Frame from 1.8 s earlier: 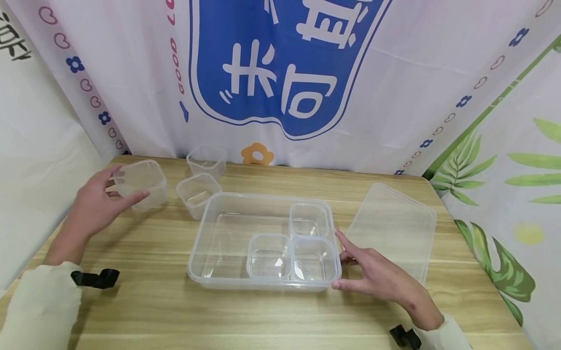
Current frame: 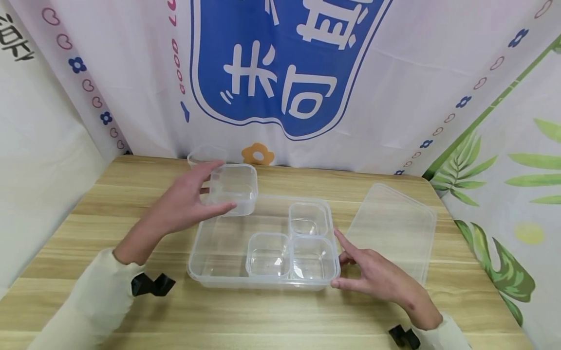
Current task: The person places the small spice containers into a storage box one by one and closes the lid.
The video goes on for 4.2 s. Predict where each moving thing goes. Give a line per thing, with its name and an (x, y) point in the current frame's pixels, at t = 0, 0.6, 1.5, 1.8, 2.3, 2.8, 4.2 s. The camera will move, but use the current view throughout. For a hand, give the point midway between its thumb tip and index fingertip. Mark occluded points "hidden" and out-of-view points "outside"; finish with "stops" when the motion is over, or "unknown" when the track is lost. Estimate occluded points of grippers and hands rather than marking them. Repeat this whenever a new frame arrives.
small clear spice container: (231, 190) (254, 205) (265, 214) (266, 216) stops
left hand: (223, 183) (244, 199) (256, 209) (258, 210) (259, 213) (259, 214) (186, 179)

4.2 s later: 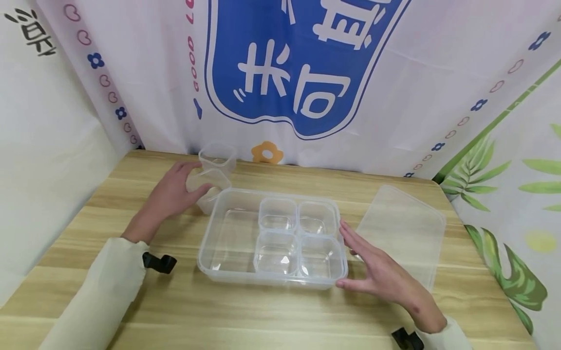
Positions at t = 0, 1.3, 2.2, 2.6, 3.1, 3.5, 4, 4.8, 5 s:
small clear spice container: (210, 190) (210, 190) (201, 180) (198, 170) (207, 168) (218, 177) (231, 193) (236, 205) (237, 208)
left hand: (198, 175) (203, 185) (194, 175) (186, 165) (194, 165) (203, 174) (219, 190) (223, 200) (226, 202)

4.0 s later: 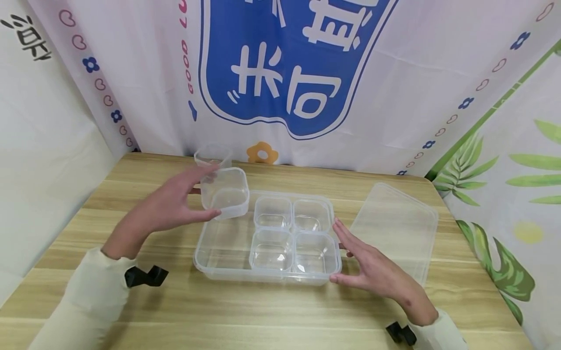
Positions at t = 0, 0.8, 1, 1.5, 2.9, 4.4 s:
small clear spice container: (225, 193) (231, 204) (232, 207) (234, 209) (234, 213) (235, 214)
left hand: (214, 189) (218, 200) (221, 201) (223, 202) (220, 207) (203, 163)

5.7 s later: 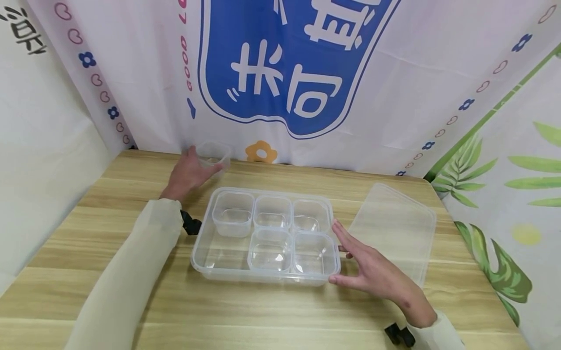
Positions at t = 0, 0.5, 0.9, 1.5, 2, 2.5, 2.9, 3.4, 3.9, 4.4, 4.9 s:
small clear spice container: (212, 158) (213, 161) (210, 161) (203, 155) (202, 158) (205, 169) (209, 192) (220, 216) (221, 230) (223, 238) (224, 244)
left hand: (202, 157) (205, 160) (200, 157) (193, 151) (189, 154) (189, 169) (192, 190) (203, 215) (204, 226) (206, 234) (209, 239)

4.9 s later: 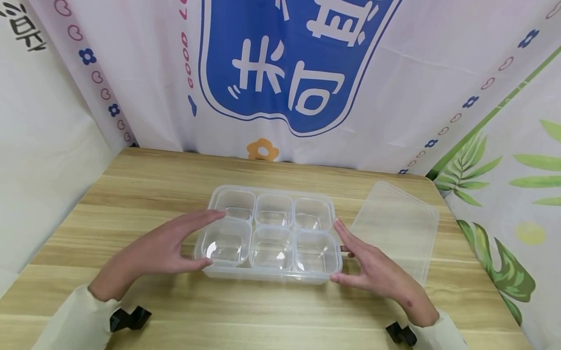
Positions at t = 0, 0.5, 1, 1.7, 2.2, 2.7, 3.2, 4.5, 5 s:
translucent storage box lid: (395, 229) (395, 229) (395, 229) (395, 229) (395, 229) (395, 229) (394, 227) (395, 199) (415, 190)
left hand: (210, 238) (211, 239) (211, 240) (211, 239) (202, 204) (204, 200) unknown
right hand: (326, 248) (326, 249) (326, 249) (326, 248) (328, 250) (350, 240) (353, 256) (385, 208) (440, 184)

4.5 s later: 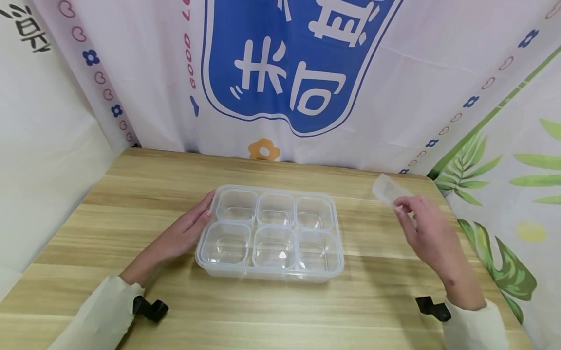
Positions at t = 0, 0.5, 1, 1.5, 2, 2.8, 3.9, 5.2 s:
translucent storage box lid: (396, 197) (416, 189) (417, 177) (399, 165) (327, 184) (278, 212) (271, 227) (271, 230)
left hand: (207, 200) (207, 200) (207, 198) (208, 182) (215, 174) (206, 181) (205, 196) (209, 199)
right hand: (387, 206) (442, 182) (470, 177) (473, 178) (404, 176) (347, 194) (332, 209) (330, 211)

